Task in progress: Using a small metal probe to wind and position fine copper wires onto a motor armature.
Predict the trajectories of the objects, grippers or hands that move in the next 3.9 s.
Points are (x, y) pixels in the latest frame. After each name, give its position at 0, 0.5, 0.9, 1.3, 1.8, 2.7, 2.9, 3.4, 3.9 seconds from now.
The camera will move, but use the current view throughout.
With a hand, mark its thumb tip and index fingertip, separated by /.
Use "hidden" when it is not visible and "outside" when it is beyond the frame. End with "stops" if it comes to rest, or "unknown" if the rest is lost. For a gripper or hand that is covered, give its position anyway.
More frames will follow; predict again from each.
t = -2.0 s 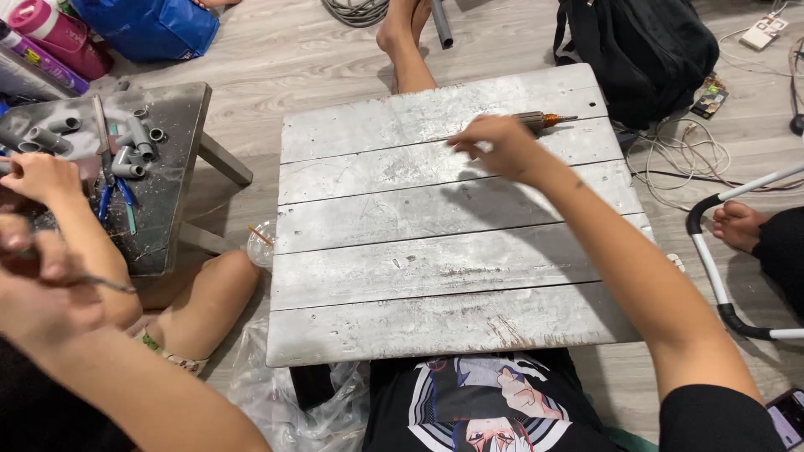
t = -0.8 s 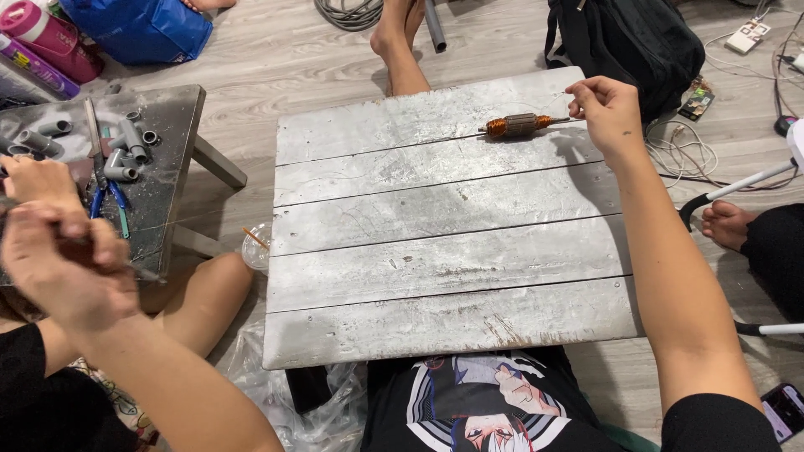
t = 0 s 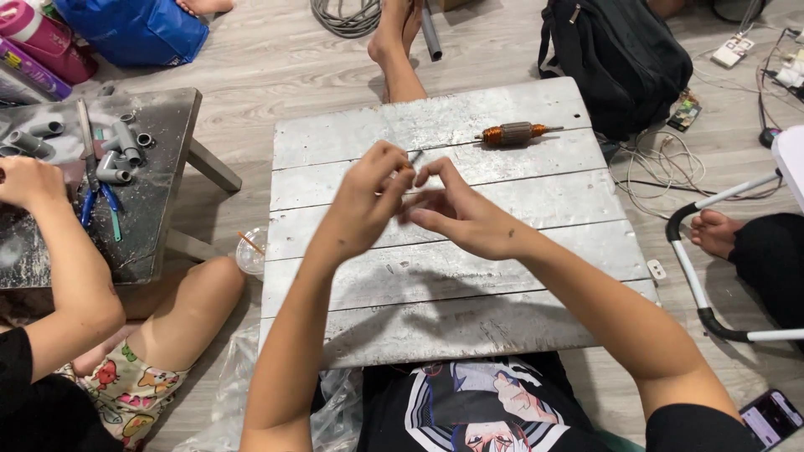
thin metal probe: (400, 172) (403, 197) (410, 236) (394, 200) (411, 236) (403, 221) (390, 203) (407, 232) (394, 218)
fine copper wire: (408, 188) (417, 195) (424, 227) (410, 194) (426, 227) (421, 216) (410, 194) (425, 222) (416, 213)
left hand: (413, 173)/(408, 185) (411, 197)/(409, 209) (418, 239)/(419, 249) (404, 203)/(410, 210) (419, 241)/(421, 251) (416, 221)/(419, 233) (403, 203)/(402, 221) (423, 237)/(422, 249) (415, 220)/(416, 234)
right hand: (417, 213)/(419, 187) (431, 195)/(430, 195) (431, 205)/(430, 203) (424, 212)/(426, 210) (430, 209)/(433, 206) (429, 214)/(428, 212) (424, 215)/(427, 217) (432, 212)/(434, 212) (422, 216)/(424, 215)

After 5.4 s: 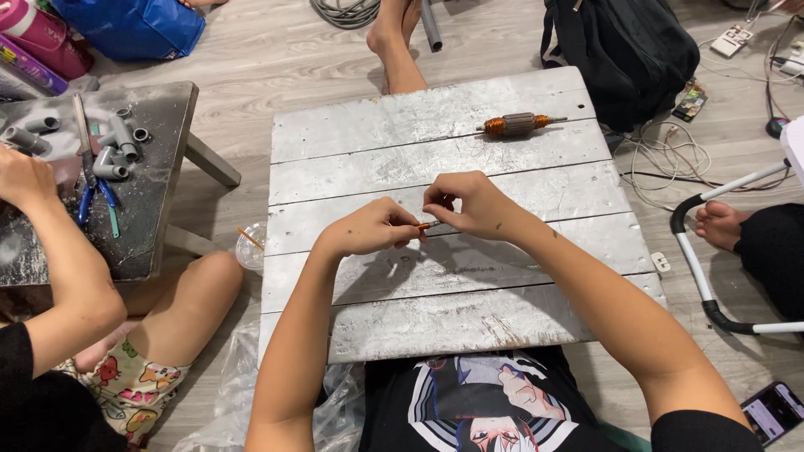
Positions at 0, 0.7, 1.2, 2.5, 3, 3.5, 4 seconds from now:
thin metal probe: (408, 229) (386, 186) (371, 183) (373, 183) (384, 200) stops
fine copper wire: (423, 222) (411, 183) (404, 182) (416, 180) (418, 182) (415, 184) (414, 188)
left hand: (418, 232)/(414, 249) (405, 178)/(408, 188) (385, 161)/(393, 174) (385, 160)/(389, 178) (397, 165)/(398, 185) stops
right hand: (431, 207)/(428, 205) (433, 187)/(419, 177) (426, 190)/(409, 162) (437, 171)/(432, 168) (436, 172)/(432, 171) (433, 188)/(425, 179) (430, 193)/(425, 188)

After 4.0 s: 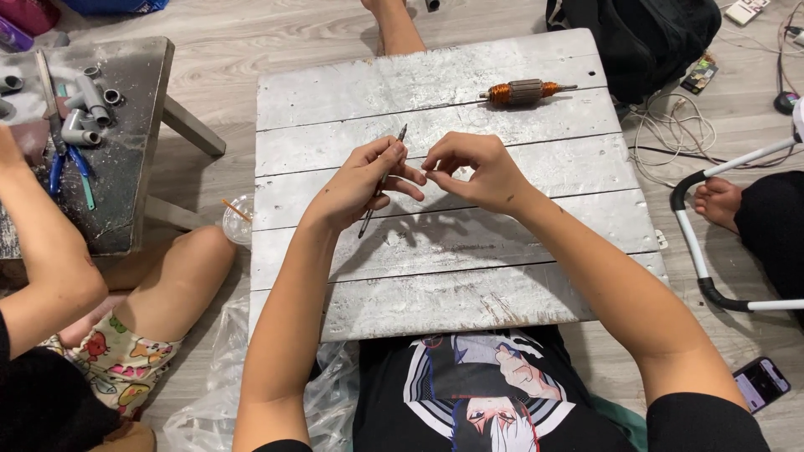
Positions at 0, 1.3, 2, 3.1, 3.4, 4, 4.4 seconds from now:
thin metal probe: (383, 180) (394, 165) stops
left hand: (399, 140)/(397, 165) (411, 149)/(410, 175) (412, 159)/(415, 176) (409, 152)/(415, 167) (408, 151)/(411, 166) (415, 156)/(416, 172) (412, 157)/(413, 175)
right hand: (433, 170)/(428, 164) (444, 162)/(432, 158) (432, 170)/(426, 152) (439, 156)/(431, 149) (438, 153)/(431, 150) (440, 158)/(436, 156) (441, 162)/(436, 158)

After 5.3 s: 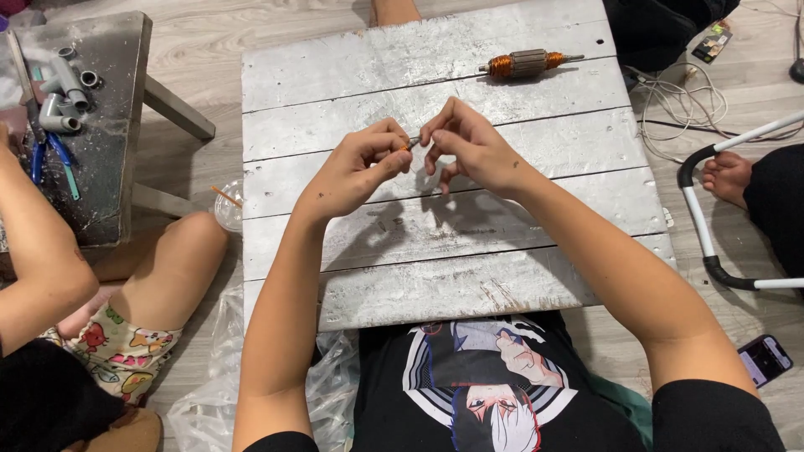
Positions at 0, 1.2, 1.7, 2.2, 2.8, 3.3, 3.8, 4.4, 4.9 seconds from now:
thin metal probe: (389, 152) (182, 123) (109, 136) (72, 159) (79, 172) (238, 137) (365, 144) (300, 116) (287, 107)
fine copper wire: (418, 146) outside (603, 19) (624, 10) (625, 31) (611, 23) (513, 90) (396, 121) (403, 104)
left hand: (411, 154)/(409, 176) (106, 79)/(148, 85) (38, 111)/(65, 111) outside/(21, 133) (7, 148)/(32, 149) (223, 95)/(243, 116) (377, 101)/(377, 138) (296, 76)/(311, 105) (284, 80)/(302, 107)
right hand: (435, 134)/(431, 131) outside (729, 21)/(729, 16) (737, 30)/(740, 31) (734, 45)/(738, 43) (638, 60)/(707, 7) (401, 170)/(390, 96) (440, 140)/(427, 156) (452, 138)/(452, 143)

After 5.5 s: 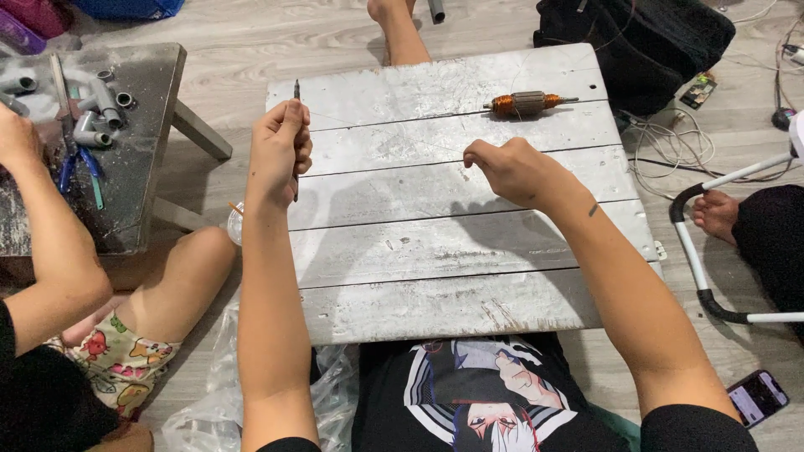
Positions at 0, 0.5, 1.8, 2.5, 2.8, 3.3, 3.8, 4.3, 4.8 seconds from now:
thin metal probe: (297, 138) (263, 138) (418, 172) (420, 198) (405, 169) (421, 207) (410, 194) (402, 172) (424, 226)
fine copper wire: (396, 123) (370, 123) (433, 168) (434, 195) (426, 164) (436, 200) (426, 189) (417, 176) (441, 216)
left hand: (292, 97)/(304, 123) (247, 97)/(266, 119) (429, 176)/(419, 180) (426, 203)/(430, 208) (408, 172)/(413, 178) (427, 212)/(436, 214) (409, 198)/(419, 208) (404, 179)/(405, 192) (436, 230)/(432, 244)
right hand: (471, 155)/(473, 160) (486, 143)/(489, 151) (438, 179)/(440, 175) (444, 186)/(446, 184) (436, 193)/(440, 191) (440, 182)/(443, 181) (437, 190)/(437, 188) (433, 202)/(433, 199) (444, 189)/(446, 186)

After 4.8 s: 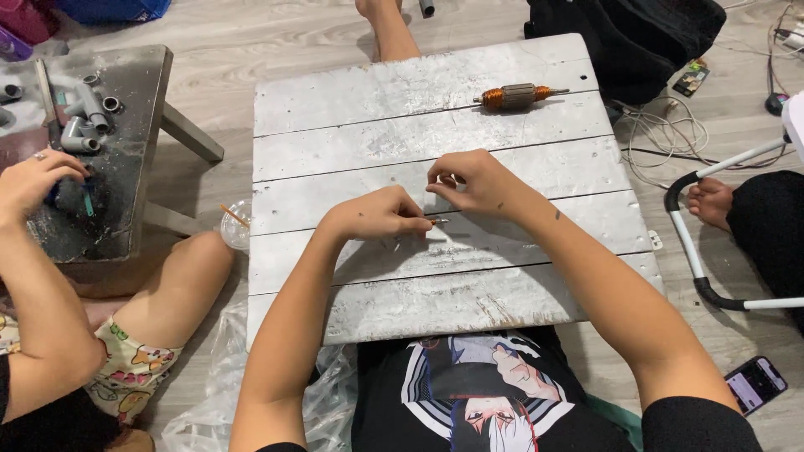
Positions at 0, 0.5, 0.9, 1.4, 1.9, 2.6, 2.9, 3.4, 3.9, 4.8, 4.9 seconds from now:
thin metal probe: (415, 223) (399, 171) (407, 167) (402, 165) (408, 177) (356, 135) (287, 113) (401, 164) (406, 178) (390, 186) (396, 201)
fine copper wire: (431, 212) (418, 170) (469, 148) (487, 114) (457, 128) (410, 120) (397, 114) (424, 157) (422, 174) (406, 183) (412, 196)
left hand: (426, 227)/(423, 241) (415, 168)/(413, 188) (423, 163)/(419, 181) (419, 161)/(416, 178) (425, 178)/(421, 192) (367, 128)/(364, 146) (287, 97)/(306, 119) (418, 162)/(412, 169) (418, 179)/(418, 193) (391, 195)/(393, 213) (392, 208)/(399, 224)
right hand: (433, 185)/(435, 182) (436, 193)/(431, 188) (518, 139)/(519, 135) (566, 74)/(559, 74) (490, 87)/(480, 83) (451, 132)/(442, 82) (458, 124)/(465, 60) (423, 164)/(432, 101) (435, 175)/(434, 181) (424, 195)/(420, 195) (425, 192)/(419, 190)

